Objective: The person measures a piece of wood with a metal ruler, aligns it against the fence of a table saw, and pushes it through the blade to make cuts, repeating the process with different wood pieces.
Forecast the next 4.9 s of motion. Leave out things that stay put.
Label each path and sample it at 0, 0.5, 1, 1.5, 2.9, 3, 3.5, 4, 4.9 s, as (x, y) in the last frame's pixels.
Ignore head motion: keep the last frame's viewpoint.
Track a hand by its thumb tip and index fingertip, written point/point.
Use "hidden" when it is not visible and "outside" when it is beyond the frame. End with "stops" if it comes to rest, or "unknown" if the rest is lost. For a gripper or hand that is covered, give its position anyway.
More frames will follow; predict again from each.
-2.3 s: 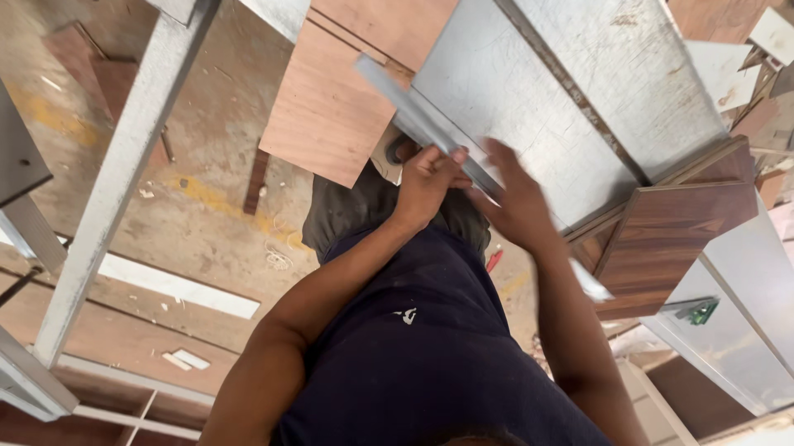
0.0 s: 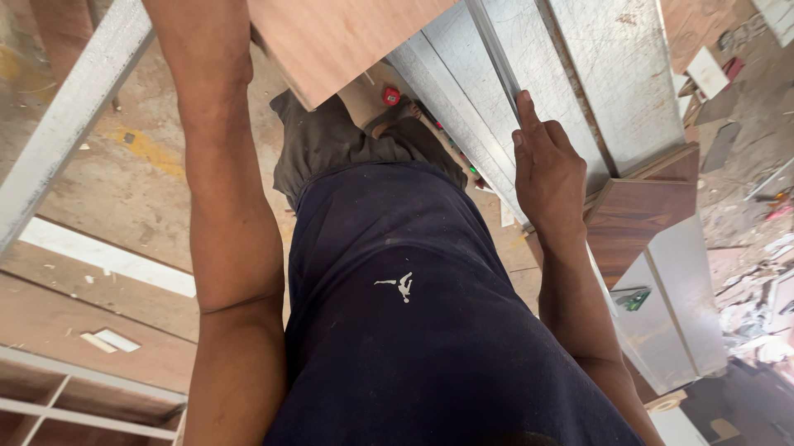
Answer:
small grooved plywood piece: hidden (314, 35) (309, 27) (319, 33) (285, 13) (283, 11) outside outside outside
long aluminium strip: (533, 136) (504, 133) (621, 150) (550, 127) (460, 18) (460, 11) (470, 11) (481, 1) outside
right hand: (518, 134)/(525, 90) (512, 145)/(515, 123) (714, 96)/(715, 101) (625, 141)/(627, 142) (430, 9)/outside (428, 4)/outside (437, 5)/outside (437, 11)/outside (423, 6)/outside

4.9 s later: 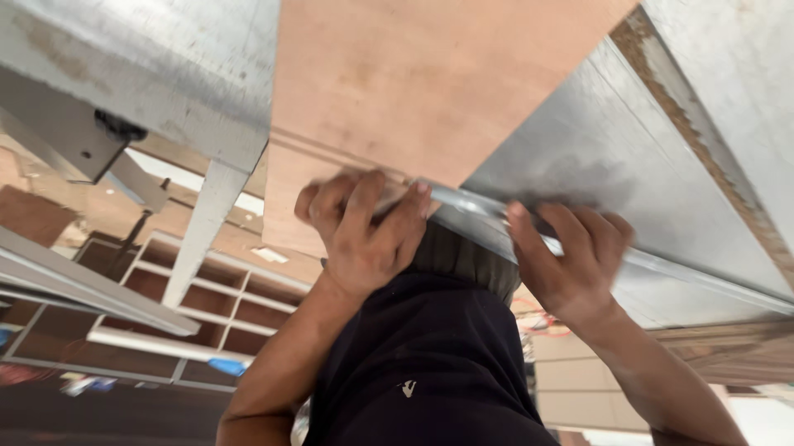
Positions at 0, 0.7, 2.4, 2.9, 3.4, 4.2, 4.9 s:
small grooved plywood piece: (409, 105) (368, 192) outside outside outside (345, 275) (632, 266)
long aluminium strip: (602, 248) (642, 137) hidden hidden hidden outside (704, 314)
left hand: (430, 204)/(424, 187) (322, 183)/(263, 146) outside outside outside (311, 273)/(311, 222) (544, 255)/(545, 207)
right hand: (518, 220)/(508, 207) (492, 212)/(452, 205) unknown

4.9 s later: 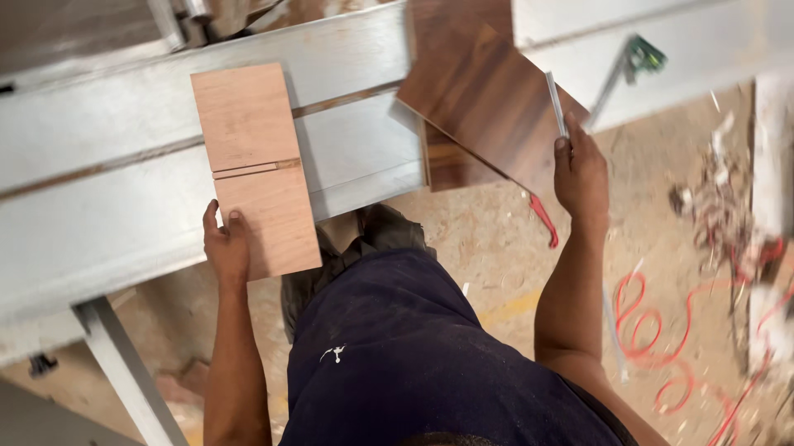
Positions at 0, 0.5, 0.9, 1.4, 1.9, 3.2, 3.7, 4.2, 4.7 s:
small grooved plywood piece: (256, 170) (311, 117) (500, 41) outside outside stops
long aluminium strip: (561, 118) (615, 191) (631, 94) (724, 22) (705, 34) (705, 34) hidden hidden hidden
walnut-laminated board with plain back: (496, 99) (496, 99) (496, 99) (496, 99) (496, 99) (272, 120) (252, 90) (185, 124) (110, 133)
sliding saw table with crosscut fence: (335, 118) (335, 118) (335, 118) (335, 118) (335, 118) (335, 118) (335, 118) (43, 200) (57, 195)
left hand: (232, 213)/(212, 203) (287, 159)/(282, 142) (461, 73)/(456, 54) outside (495, 150)/(488, 147) (307, 268)/(273, 228) (253, 280)/(225, 253) (106, 347)/(128, 352) (160, 326)/(181, 325)
right hand: (561, 139)/(566, 115) (621, 221)/(637, 199) (699, 80)/(687, 70) (671, 81)/(667, 63) (578, 102)/(587, 82) (339, 121)/(318, 109) (241, 136)/(181, 169) (135, 175)/(78, 192) (70, 177)/(21, 206)

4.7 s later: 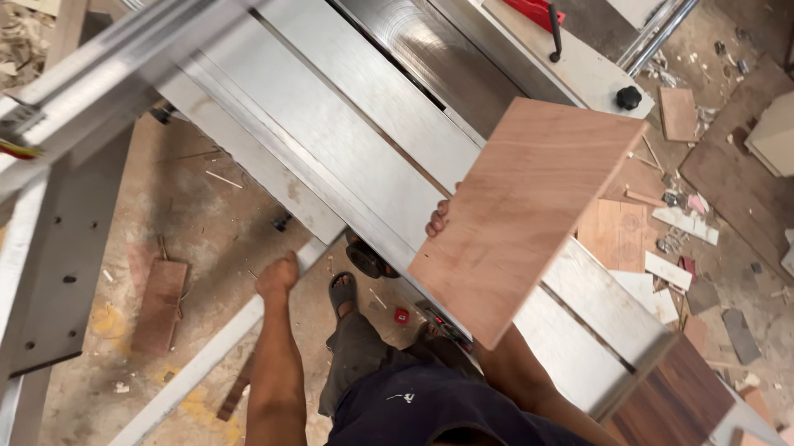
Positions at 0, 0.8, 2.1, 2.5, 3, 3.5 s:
walnut-laminated board with plain back: (527, 211) (495, 222) (494, 139) (492, 141) (484, 133) (471, 117)
sliding saw table with crosscut fence: (360, 142) (524, 275) (524, 275) (524, 275) (488, 259) (466, 236)
left hand: (289, 251)/(285, 263) (417, 248)/(409, 239) (441, 181)/(416, 189) (390, 176)/(377, 180) (320, 150)/(315, 175) (304, 138)/(302, 158)
right hand: (490, 201)/(460, 183) (542, 233)/(509, 214) (466, 193)/(463, 171) (460, 194)/(461, 167) (450, 191)/(451, 160) (435, 176)/(434, 149)

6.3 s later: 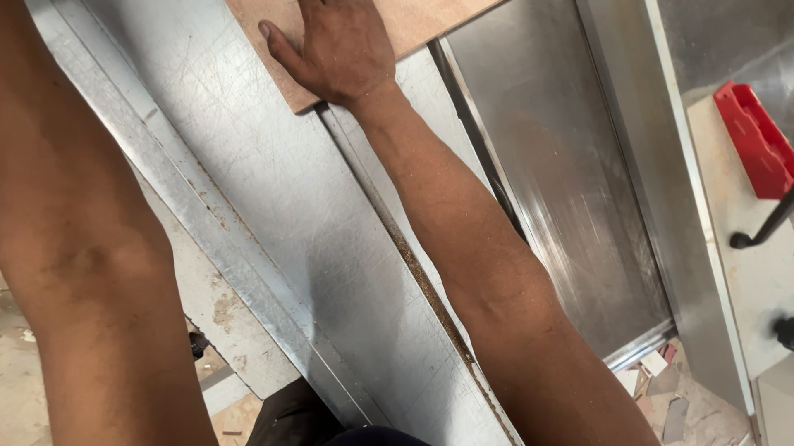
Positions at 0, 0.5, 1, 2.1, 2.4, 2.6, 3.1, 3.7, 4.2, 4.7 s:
walnut-laminated board with plain back: (372, 25) (370, 10) outside (429, 333) outside outside outside outside outside outside

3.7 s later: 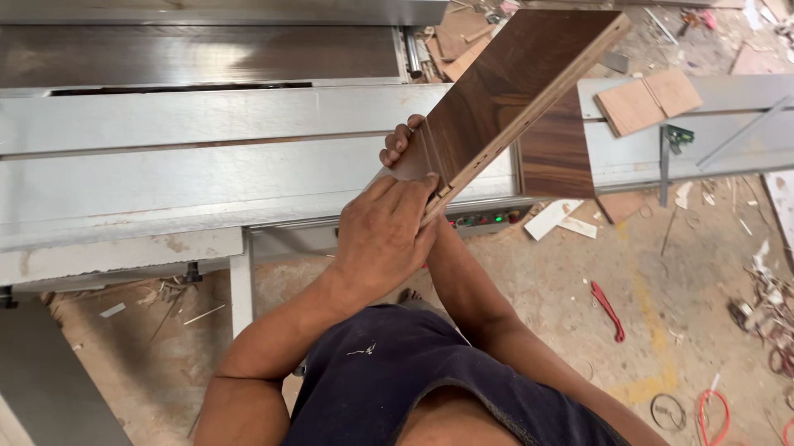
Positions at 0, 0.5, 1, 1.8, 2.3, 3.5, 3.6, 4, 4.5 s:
walnut-laminated board with plain back: (496, 111) (530, 138) (531, 168) (432, 136) (388, 110) (361, 116) (347, 105) (325, 97) (313, 98)
sliding saw table with crosscut fence: (285, 161) (285, 161) (285, 161) (325, 165) (291, 163) (439, 150) (439, 150) (410, 167) (407, 163)
left hand: (435, 216)/(432, 177) (464, 232)/(468, 192) (479, 236)/(490, 196) (420, 162)/(412, 148) (376, 127)/(368, 122) (286, 199)/(275, 197) (247, 222)/(224, 223) (232, 207)/(223, 231) (250, 206)/(243, 230)
right hand: (439, 144)/(414, 125) (473, 157)/(446, 137) (495, 171)/(467, 148) (468, 178)/(479, 166) (490, 170)/(493, 161) (402, 117)/(395, 114) (386, 110)/(380, 109) (356, 101)/(355, 100) (341, 100)/(352, 98)

